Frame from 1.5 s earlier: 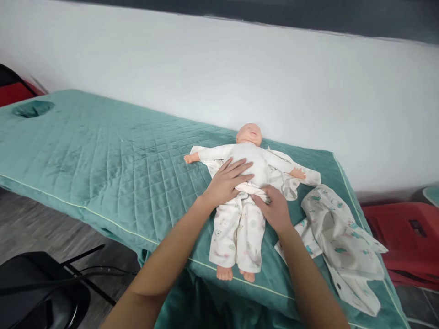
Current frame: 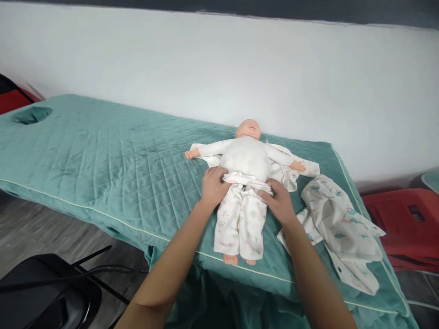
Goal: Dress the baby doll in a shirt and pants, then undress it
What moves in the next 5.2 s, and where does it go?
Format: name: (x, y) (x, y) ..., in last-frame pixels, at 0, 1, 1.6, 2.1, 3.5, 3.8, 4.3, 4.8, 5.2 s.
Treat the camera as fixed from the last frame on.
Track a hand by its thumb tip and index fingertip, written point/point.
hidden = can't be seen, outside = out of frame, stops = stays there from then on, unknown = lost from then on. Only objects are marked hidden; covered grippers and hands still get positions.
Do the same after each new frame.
white baby pants with pastel print: (243, 215) (243, 202) (244, 201) (247, 207) (242, 218) (257, 199) (251, 182) (198, 151) (206, 197)
left hand: (231, 177)/(228, 177) (232, 193)/(229, 197) (233, 201)/(231, 199) (249, 244)/(241, 207) (219, 280)/(220, 249) unknown
right hand: (259, 190)/(265, 194) (261, 188)/(267, 194) (256, 203)/(262, 204) (255, 215)/(258, 214) (273, 259)/(309, 247) unknown

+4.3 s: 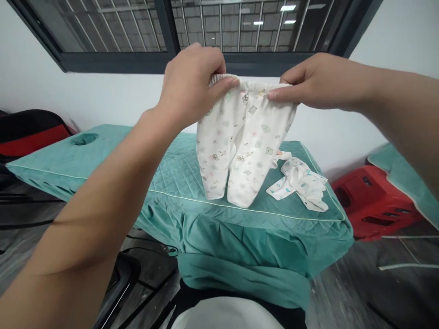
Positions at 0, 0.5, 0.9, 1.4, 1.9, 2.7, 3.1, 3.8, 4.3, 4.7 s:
baby doll: (243, 147) (243, 147) (243, 147) (241, 148) (234, 144) (178, 141) stops
white baby pants with pastel print: (241, 139) (216, 134) (215, 177) (214, 186) stops
left hand: (229, 79)/(220, 83) (202, 78)/(200, 101) (214, 153)/(212, 163) (234, 146)/(233, 150) (223, 137)/(230, 141) (170, 140)/(177, 149) (167, 141)/(165, 144) (173, 136)/(168, 137) (174, 136)/(174, 140) (174, 135)/(175, 139)
right hand: (280, 73)/(286, 103) (206, 139)/(204, 114) (221, 180)/(211, 176) (249, 135)/(256, 134) (236, 129)/(240, 129) (183, 129)/(188, 125) (193, 140)/(196, 140) (191, 145)/(195, 145) (185, 148)/(188, 141) (182, 143)/(185, 136)

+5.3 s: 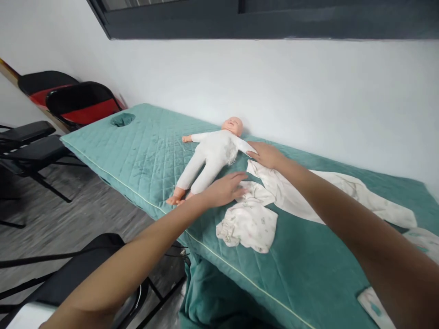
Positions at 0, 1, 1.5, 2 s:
white baby pants with pastel print: (248, 224) (350, 231) (363, 247) (228, 212)
cream baby shirt with faint print: (322, 194) (385, 251) (339, 227) (239, 241)
left hand: (248, 191)/(251, 178) (331, 202)/(335, 197) (380, 289)/(365, 263) (216, 228)/(202, 217)
right hand: (247, 152)/(245, 145) (402, 255)/(367, 228) unknown

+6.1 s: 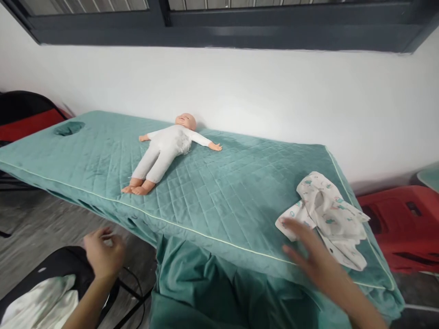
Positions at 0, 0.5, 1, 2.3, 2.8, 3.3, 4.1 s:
white baby shirt with teal print: (328, 215) (316, 207) (241, 182) (246, 157) (228, 153) (240, 153) (251, 174)
white baby pants with teal print: hidden hidden hidden hidden (270, 195) (301, 206) (345, 223)
left hand: (117, 234)/(114, 227) (239, 190)/(242, 180) (228, 172)/(228, 167) (256, 154)/(253, 168) (230, 147)/(227, 132) (250, 149)/(250, 136) (276, 180)/(273, 177)
right hand: (288, 248)/(283, 223) (322, 205)/(331, 202) (257, 168)/(255, 170) (235, 192)/(236, 174) (272, 192)/(271, 180) unknown

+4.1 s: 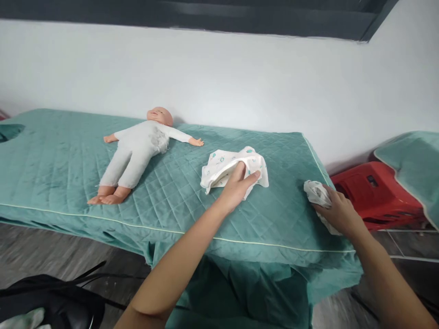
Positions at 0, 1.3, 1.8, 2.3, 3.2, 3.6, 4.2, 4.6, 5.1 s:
white baby shirt with teal print: (233, 168) (251, 167) (245, 179) (241, 180) (241, 169) stops
left hand: (259, 171)/(256, 168) (197, 141)/(206, 130) (212, 155)/(213, 150) (231, 160)/(224, 155) (232, 155)/(228, 146) (231, 155)/(228, 149) (234, 157)/(233, 151) (234, 156)/(233, 148) (235, 160)/(233, 153)
right hand: (316, 204)/(321, 187) (309, 159)/(300, 157) (273, 167)/(270, 156) (244, 164)/(250, 158) (247, 156)/(254, 146) (246, 157)/(252, 150) (243, 161)/(243, 154) (238, 156)/(244, 148) (238, 156)/(235, 150)

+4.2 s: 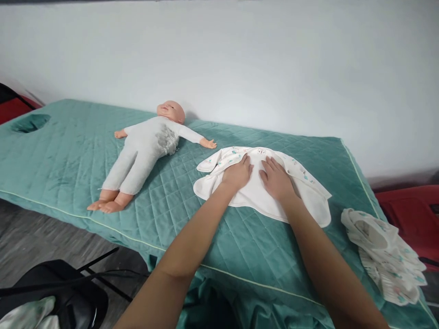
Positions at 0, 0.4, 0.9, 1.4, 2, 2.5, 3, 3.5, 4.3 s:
left hand: (252, 166)/(250, 157) (252, 164)/(251, 154) (253, 171)/(250, 160) (212, 209)/(218, 197) (202, 189)/(200, 177) (193, 185)/(197, 181) (200, 161)/(201, 163) (194, 152)/(194, 150) (217, 199)/(222, 194)
right hand: (262, 171)/(263, 161) (257, 164)/(265, 154) (256, 165)/(253, 156) (247, 189)/(249, 173) (241, 206)/(238, 188) (223, 206)/(221, 188) (228, 200)/(224, 190) (236, 164)/(245, 154) (246, 160)/(251, 155)

